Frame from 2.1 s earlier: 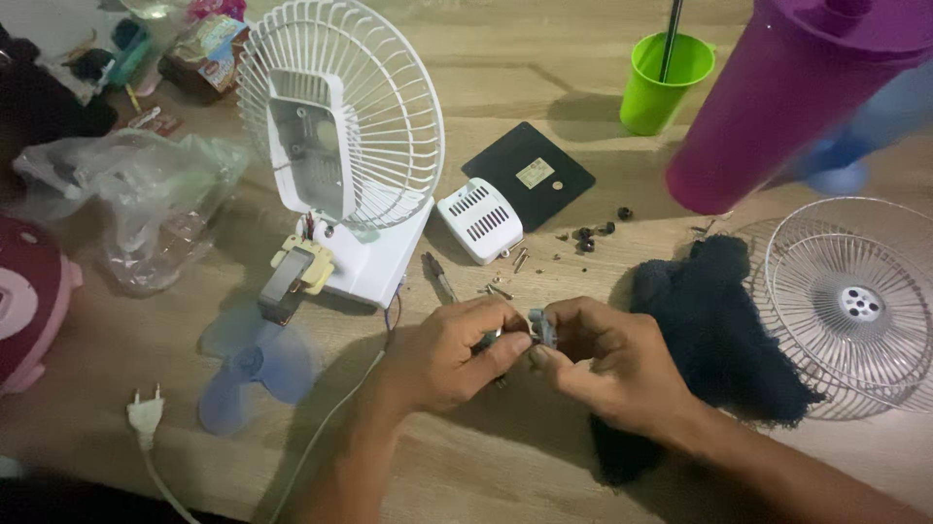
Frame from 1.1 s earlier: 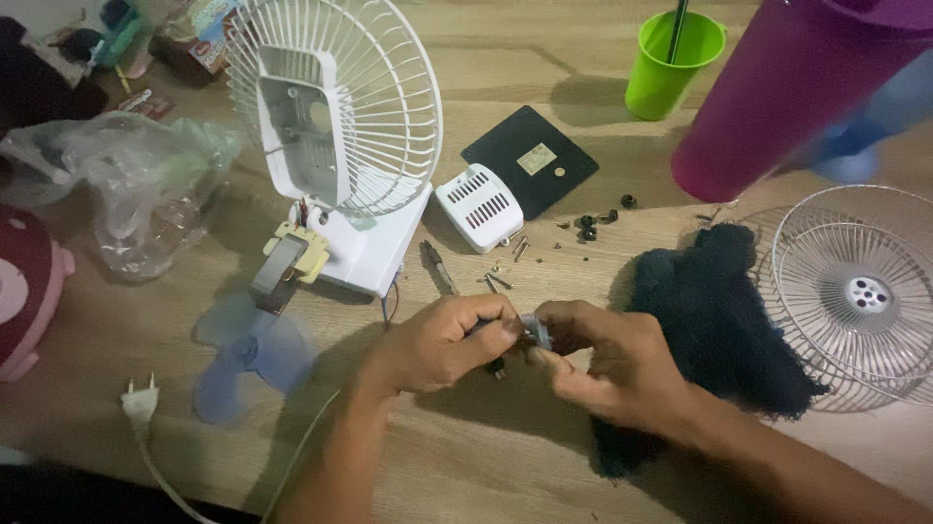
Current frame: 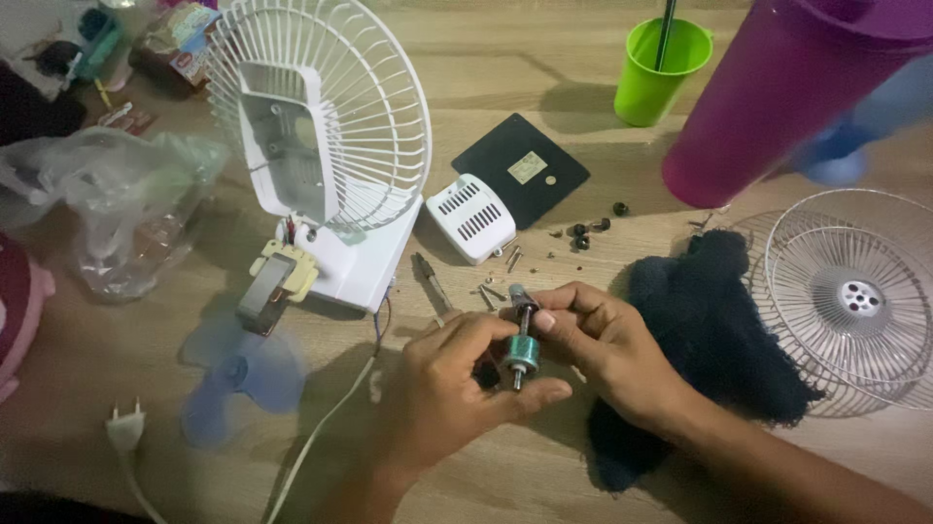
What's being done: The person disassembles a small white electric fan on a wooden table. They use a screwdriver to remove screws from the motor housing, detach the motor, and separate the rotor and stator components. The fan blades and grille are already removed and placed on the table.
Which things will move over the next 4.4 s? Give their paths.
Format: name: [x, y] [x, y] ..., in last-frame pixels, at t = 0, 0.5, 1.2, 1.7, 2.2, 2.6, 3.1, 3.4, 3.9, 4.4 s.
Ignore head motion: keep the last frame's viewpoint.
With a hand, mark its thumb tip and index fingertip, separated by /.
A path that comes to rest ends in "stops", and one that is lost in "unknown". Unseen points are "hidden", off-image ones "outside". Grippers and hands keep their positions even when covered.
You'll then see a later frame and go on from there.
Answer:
teal motor rotor with metal shaft: [522, 352] [518, 355] [474, 339] [470, 351] [476, 347] [481, 344] [486, 340] [493, 355] stops
gray metal bearing bracket: [525, 301] [511, 312] [516, 331] [504, 358] [497, 367] [501, 359] [516, 339] [515, 346] stops
left hand: [560, 393]/[510, 338] [555, 388]/[502, 359] [497, 324]/[469, 338] [496, 324]/[461, 352] [489, 313]/[468, 359] [467, 319]/[458, 368] [470, 314]/[475, 356] [485, 319]/[491, 372] [489, 326]/[493, 364] [482, 335]/[489, 367]
right hand: [546, 317]/[526, 312] [538, 334]/[520, 319] [527, 352]/[504, 325] [514, 376]/[488, 342] [510, 384]/[487, 359] [512, 384]/[489, 355] [531, 356]/[506, 336] [532, 344]/[504, 357] [531, 341]/[498, 342] [536, 346]/[500, 345]

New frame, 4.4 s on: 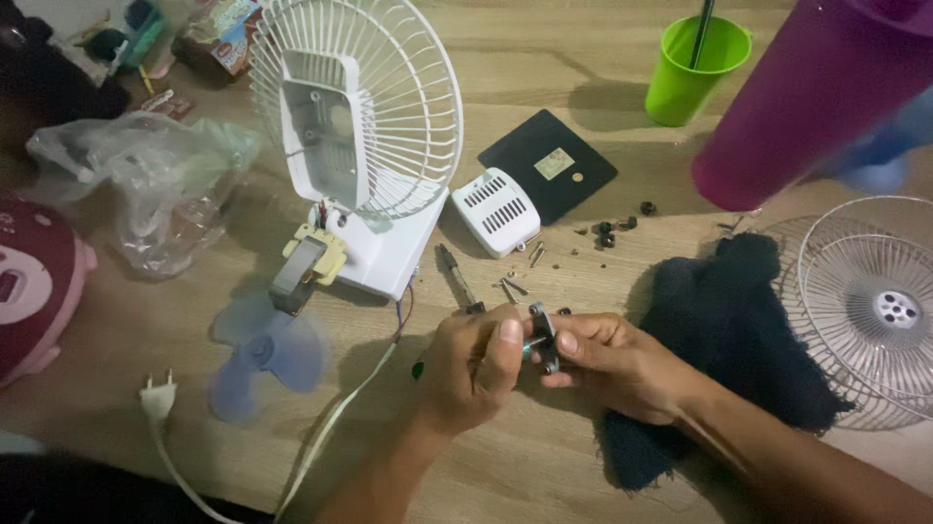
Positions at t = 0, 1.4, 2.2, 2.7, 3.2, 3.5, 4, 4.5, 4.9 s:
teal motor rotor with metal shaft: [525, 346] [502, 319] [513, 318] hidden hidden hidden hidden [532, 310] [536, 311]
gray metal bearing bracket: [544, 338] [531, 312] [535, 321] [533, 333] [534, 336] [536, 341] [543, 339] [547, 311] [554, 314]
left hand: [509, 322]/[513, 356] [488, 296]/[511, 315] [517, 309]/[520, 315] [524, 313]/[534, 317] [521, 311]/[529, 320] [527, 320]/[533, 328] [535, 326]/[539, 333] [522, 324]/[538, 289] [519, 319]/[526, 292]
right hand: [560, 339]/[524, 336] [560, 329]/[546, 305] [555, 348]/[550, 317] [553, 362]/[548, 332] [557, 358]/[549, 335] [555, 363]/[550, 341] [558, 362]/[557, 342] [567, 332]/[561, 301] [561, 348]/[545, 302]

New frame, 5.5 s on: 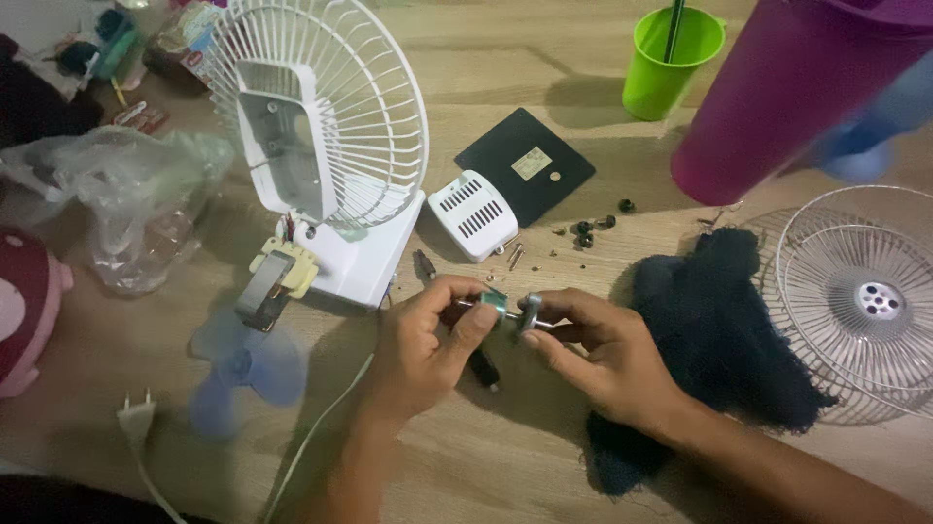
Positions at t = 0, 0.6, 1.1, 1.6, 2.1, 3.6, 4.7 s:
teal motor rotor with metal shaft: [493, 306] [499, 332] [502, 318] [514, 318] [510, 310] [501, 326] [502, 306]
left hand: [491, 309]/[486, 293] [497, 316]/[479, 347] [508, 324]/[503, 321] [522, 342]/[503, 301] [508, 322]/[497, 295] [492, 303]/[499, 337] [496, 310]/[504, 285]
right hand: [535, 345]/[526, 305] [525, 356]/[509, 318] [534, 349]/[523, 315] [543, 339]/[526, 318] [542, 339]/[530, 305] [522, 370]/[509, 299] [536, 345]/[536, 283]

